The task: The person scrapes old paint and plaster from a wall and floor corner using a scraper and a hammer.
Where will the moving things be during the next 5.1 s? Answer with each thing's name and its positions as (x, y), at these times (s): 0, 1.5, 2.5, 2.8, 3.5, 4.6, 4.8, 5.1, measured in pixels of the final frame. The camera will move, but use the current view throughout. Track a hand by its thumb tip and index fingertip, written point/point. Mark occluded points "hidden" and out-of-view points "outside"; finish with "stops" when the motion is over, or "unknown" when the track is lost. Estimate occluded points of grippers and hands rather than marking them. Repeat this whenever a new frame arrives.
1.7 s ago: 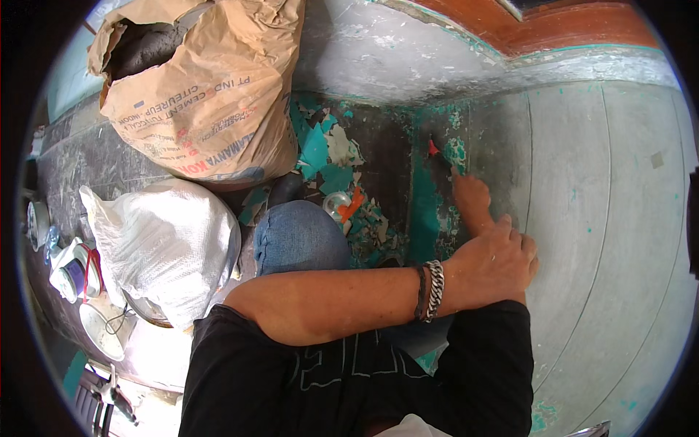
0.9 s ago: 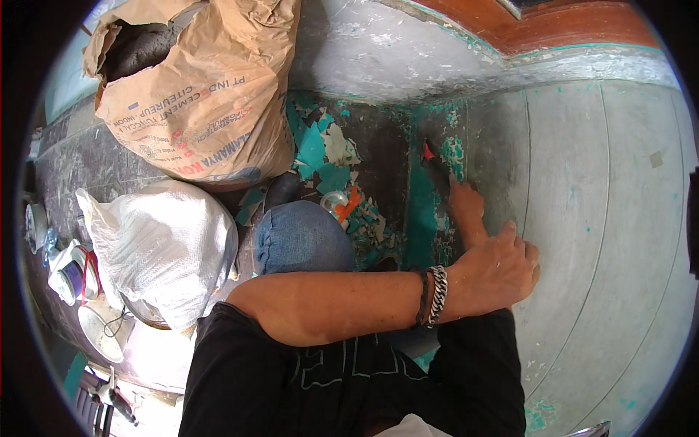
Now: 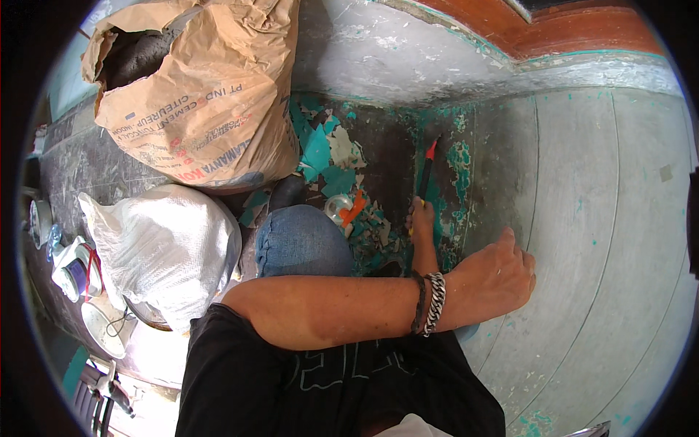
long scraper with red head, black shaft and yellow grip: (426, 178) (431, 167) (418, 161) (410, 158) (406, 165) (407, 174) (406, 182) (413, 167)
left hand: (502, 275)/(503, 267) (464, 306)/(476, 286) (437, 298)/(454, 275) (436, 292)/(454, 269) (433, 296)/(447, 273) (429, 298)/(444, 275) (429, 299)/(445, 278) (431, 294)/(447, 274)
right hand: (415, 199)/(414, 204) (425, 183)/(425, 187) (406, 177)/(408, 179) (400, 175)/(399, 180) (396, 181)/(397, 184) (396, 190)/(401, 192) (393, 198)/(395, 200) (401, 184)/(408, 186)

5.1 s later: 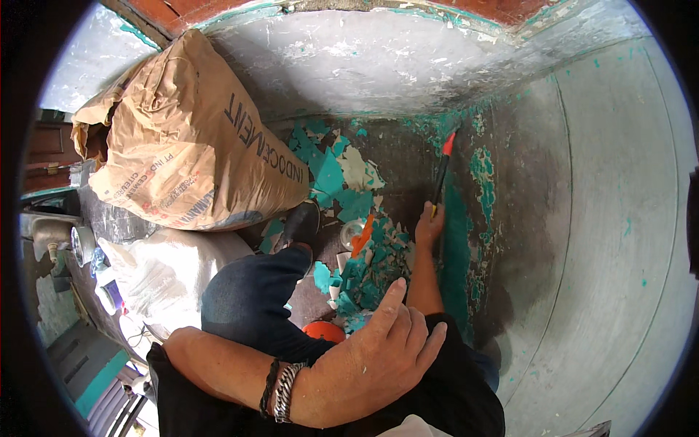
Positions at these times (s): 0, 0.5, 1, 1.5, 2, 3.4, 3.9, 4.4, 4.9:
long scraper with red head, black shaft and yellow grip: (440, 178) (443, 177) (460, 171) (462, 248) (463, 269) (470, 229) (462, 246) (450, 205) (457, 191)
left hand: (406, 353)/(434, 327) (404, 356)/(429, 330) (407, 357)/(436, 333) (414, 343)/(443, 320) (412, 335)/(438, 309) (401, 346)/(426, 323) (400, 354)/(424, 330) (392, 354)/(413, 333) (397, 372)/(422, 350)
right hand: (427, 200)/(437, 200) (426, 201)/(430, 201) (449, 194)/(448, 193) (441, 258)/(441, 256) (443, 299)/(451, 286) (448, 253)/(467, 238) (444, 278)/(456, 261) (440, 231)/(451, 217) (449, 216)/(459, 202)

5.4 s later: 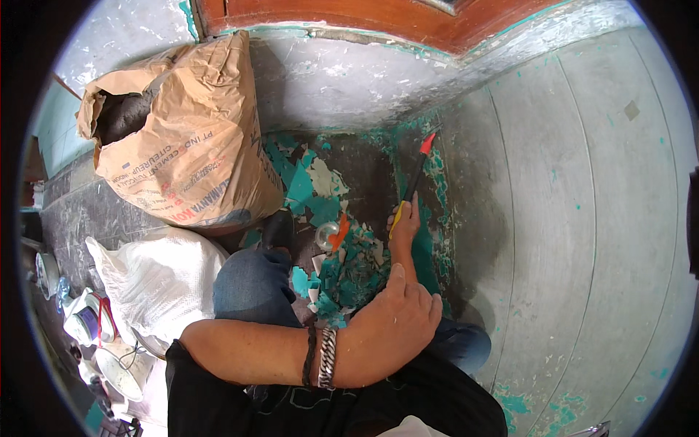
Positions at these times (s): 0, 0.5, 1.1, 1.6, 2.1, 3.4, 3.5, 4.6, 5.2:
long scraper with red head, black shaft and yellow grip: (415, 177) (411, 170) (413, 175) (415, 164) (418, 168) (465, 108) (464, 108) (441, 106) (438, 122)
left hand: (411, 320)/(426, 293) (414, 330)/(434, 304) (415, 315)/(434, 289) (420, 314)/(435, 290) (422, 310)/(436, 284) (430, 337)/(448, 307) (429, 334)/(447, 303) (451, 300)/(461, 272) (451, 297)/(465, 272)
right hand: (406, 201)/(414, 192) (400, 194)/(406, 189) (403, 196)/(405, 194) (407, 189)/(407, 187) (413, 192)/(409, 193) (477, 84)/(482, 88) (480, 79)/(483, 85) (441, 69)/(448, 80) (446, 92)/(449, 103)

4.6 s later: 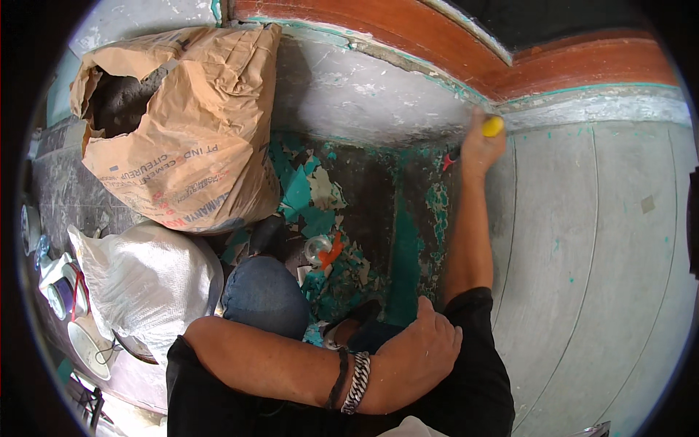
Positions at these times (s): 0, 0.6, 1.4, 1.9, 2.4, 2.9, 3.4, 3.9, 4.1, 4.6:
long scraper with red head, black shaft and yellow grip: (464, 147) (456, 162) (432, 169) (391, 197) (391, 222) (403, 185) (399, 191) (389, 290) (381, 315) (389, 358)
left hand: (437, 353)/(451, 327) (437, 349)/(454, 326) (426, 342)/(444, 320) (422, 350)/(439, 328) (416, 357)/(436, 334) (410, 355)/(433, 332) (397, 366)/(416, 344) (353, 390)/(377, 377) (338, 389)/(351, 378) (389, 329)/(402, 314)
right hand: (474, 109)/(478, 123) (472, 133)/(472, 144) (441, 147)/(444, 156) (388, 211)/(396, 201) (399, 252)/(402, 236) (405, 213)/(412, 200) (403, 218)/(408, 208) (391, 311)/(397, 300) (380, 336)/(385, 327) (390, 385)/(383, 379)

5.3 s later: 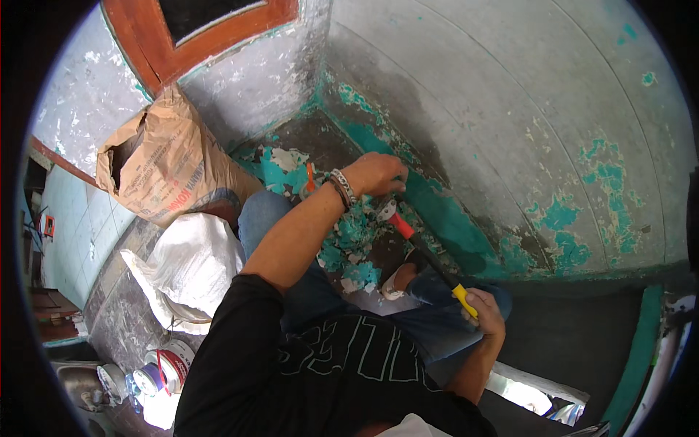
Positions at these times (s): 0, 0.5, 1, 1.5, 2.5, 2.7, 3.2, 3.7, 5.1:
long scraper with red head, black shaft and yellow grip: (429, 259) (434, 250) (432, 249) (427, 249) (422, 254) (433, 249) (457, 228) (450, 228) (482, 219)
left hand: (400, 190)/(402, 179) (405, 184)/(435, 163) (402, 187)/(423, 173) (401, 173)/(415, 150) (397, 187)/(417, 170) (397, 181)/(412, 160) (399, 190)/(432, 153) (393, 193)/(429, 156) (390, 197)/(404, 184)
right hand: (467, 293)/(456, 296) (461, 291)/(444, 287) (458, 291)/(439, 288) (449, 288)/(435, 287) (446, 288)/(434, 290) (454, 286)/(440, 288) (486, 261)/(477, 264) (476, 259)/(471, 263) (499, 255)/(489, 256)

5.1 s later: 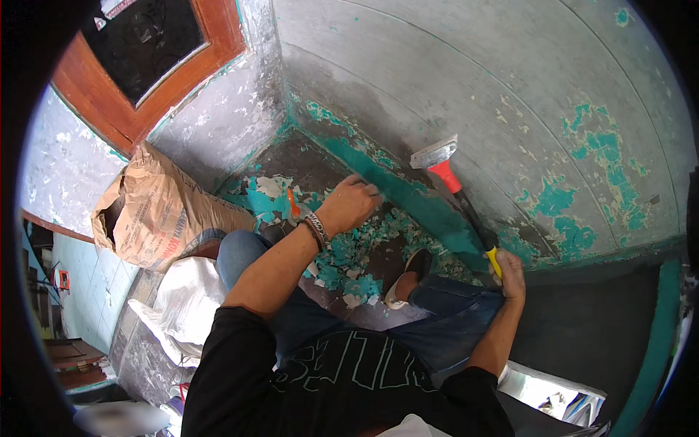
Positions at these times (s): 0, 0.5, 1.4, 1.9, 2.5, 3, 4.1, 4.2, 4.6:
long scraper with red head, black shaft and yellow grip: (472, 216) (443, 233) (440, 221) (450, 214) (468, 205) (451, 217) (409, 217) (408, 216) (409, 209)
left hand: (370, 211)/(382, 194) (361, 197)/(371, 184) (356, 189)/(378, 160) (356, 192)/(386, 165) (365, 215)/(378, 205) (363, 197)/(391, 163) (423, 233)/(407, 218) (424, 232)/(408, 219) (421, 223)/(410, 210)
right hand: (495, 252)/(486, 255) (475, 263)/(481, 248) (471, 253)/(478, 237) (479, 250)/(486, 236) (487, 248)/(497, 234) (480, 252)/(488, 237) (416, 246)/(414, 243) (415, 241)/(412, 238) (412, 230)/(409, 227)

